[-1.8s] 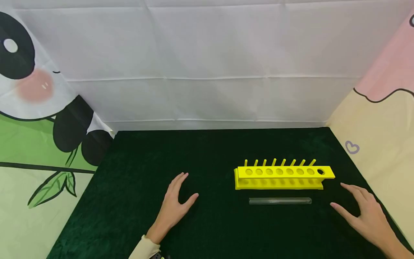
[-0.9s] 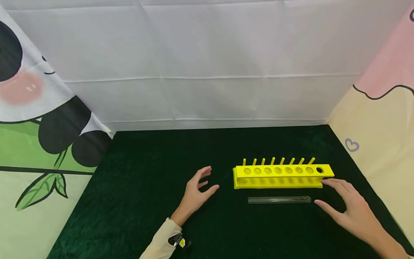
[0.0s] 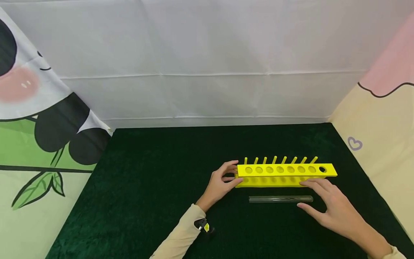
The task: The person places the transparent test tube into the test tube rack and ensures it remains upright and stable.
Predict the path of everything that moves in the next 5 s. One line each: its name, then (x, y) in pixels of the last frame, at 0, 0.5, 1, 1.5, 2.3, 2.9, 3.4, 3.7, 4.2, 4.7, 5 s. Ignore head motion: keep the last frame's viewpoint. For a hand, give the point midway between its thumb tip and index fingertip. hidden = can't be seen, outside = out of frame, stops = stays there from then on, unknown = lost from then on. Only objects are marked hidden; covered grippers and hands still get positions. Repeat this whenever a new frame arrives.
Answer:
transparent test tube: (281, 199) (281, 199) (281, 199) (281, 199) (273, 202) (276, 200) (278, 198) (280, 196) (284, 193) (289, 187) (295, 185)
right hand: (293, 195) (273, 199) (265, 201) (262, 201) (259, 204) (263, 202) (266, 199) (268, 198) (274, 195) (282, 190) (287, 187)

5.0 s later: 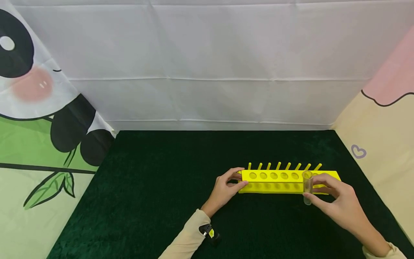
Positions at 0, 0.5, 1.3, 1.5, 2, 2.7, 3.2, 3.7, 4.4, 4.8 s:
transparent test tube: (308, 188) (317, 183) (325, 179) (329, 178) (334, 181) (339, 179) (341, 176) (345, 173) (351, 168) (353, 165)
right hand: (301, 190) (309, 185) (319, 181) (322, 179) (327, 180) (332, 178) (334, 175) (337, 173) (342, 169) (344, 165)

